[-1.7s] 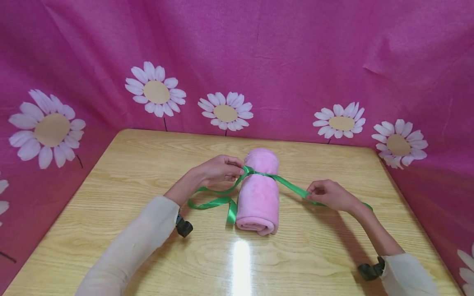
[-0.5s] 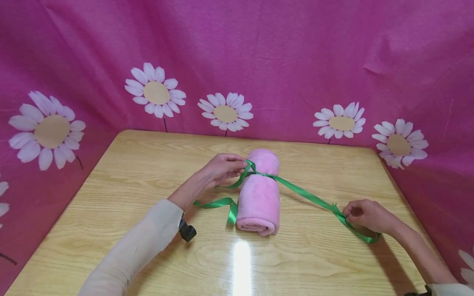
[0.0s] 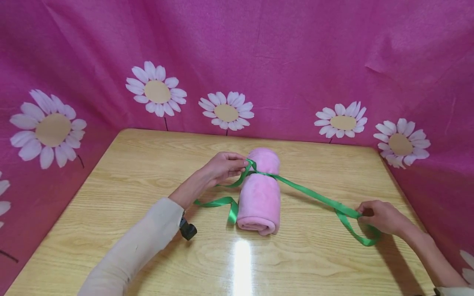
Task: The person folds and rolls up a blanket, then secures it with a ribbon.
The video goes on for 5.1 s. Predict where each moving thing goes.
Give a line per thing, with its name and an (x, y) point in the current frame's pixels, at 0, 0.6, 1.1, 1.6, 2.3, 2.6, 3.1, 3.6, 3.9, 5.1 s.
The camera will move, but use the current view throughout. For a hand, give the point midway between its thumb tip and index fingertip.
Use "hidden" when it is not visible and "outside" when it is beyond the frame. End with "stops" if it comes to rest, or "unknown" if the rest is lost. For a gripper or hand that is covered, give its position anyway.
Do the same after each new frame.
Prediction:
green satin ribbon: (261, 173) (261, 173) (261, 174) (262, 174) (262, 174) (262, 174) (259, 165) (256, 166) (255, 166) (252, 169)
left hand: (250, 161) (250, 162) (249, 163) (249, 164) (246, 165) (245, 166) (245, 166) (246, 166) (245, 170) (250, 166)
right hand: (355, 215) (351, 198) (338, 182) (327, 154) (304, 129) (292, 122) (282, 133) (274, 155) (274, 158) (260, 152)

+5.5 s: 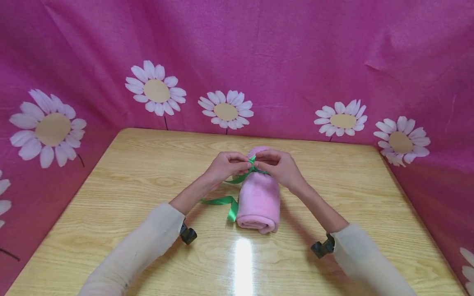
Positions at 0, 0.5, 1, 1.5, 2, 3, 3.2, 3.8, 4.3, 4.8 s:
left hand: (253, 163) (257, 162) (251, 158) (249, 165) (244, 165) (210, 174) (205, 172) (210, 164) (237, 155) (270, 149)
right hand: (257, 160) (255, 166) (262, 163) (265, 164) (265, 164) (267, 163) (268, 161) (269, 161) stops

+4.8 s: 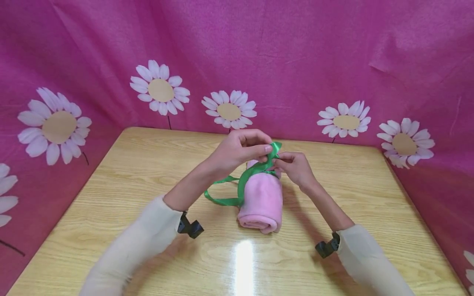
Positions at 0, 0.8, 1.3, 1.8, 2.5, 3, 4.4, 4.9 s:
green satin ribbon: (258, 169) (260, 169) (259, 169) (261, 169) (262, 168) (262, 169) (257, 177) (257, 179)
left hand: (273, 149) (261, 149) (254, 178) (260, 179) (263, 181) (271, 190) (264, 160) (262, 160)
right hand: (274, 158) (274, 158) (273, 160) (273, 160) (273, 160) (272, 159) (269, 159) (277, 187)

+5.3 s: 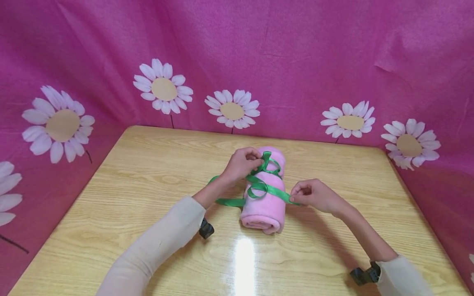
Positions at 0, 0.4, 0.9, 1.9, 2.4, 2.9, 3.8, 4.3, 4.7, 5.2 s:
green satin ribbon: (261, 179) (264, 178) (263, 180) (270, 175) (269, 174) (269, 173) (269, 174) (268, 173) (266, 171) (265, 171)
right hand: (292, 198) (314, 205) (338, 210) (370, 226) unknown

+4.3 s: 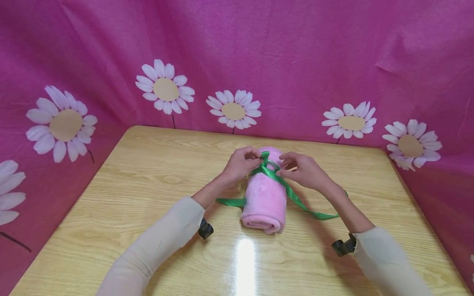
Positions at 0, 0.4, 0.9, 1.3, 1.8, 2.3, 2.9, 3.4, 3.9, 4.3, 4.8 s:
left hand: (264, 159) (264, 159) (263, 159) (263, 160) (263, 160) (262, 160) (263, 160) (264, 162) (261, 163) (260, 165) (257, 166)
right hand: (280, 166) (273, 171) (272, 175) (271, 176) (270, 174) (272, 171) (278, 164) (285, 161) (290, 160) (291, 159) (295, 157)

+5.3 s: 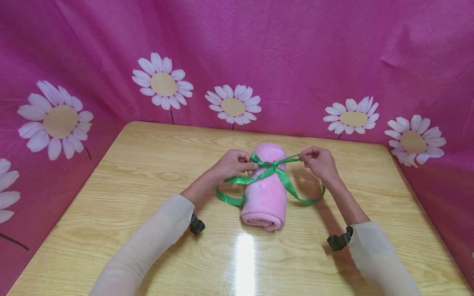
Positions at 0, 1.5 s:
left hand: (257, 167) (251, 159)

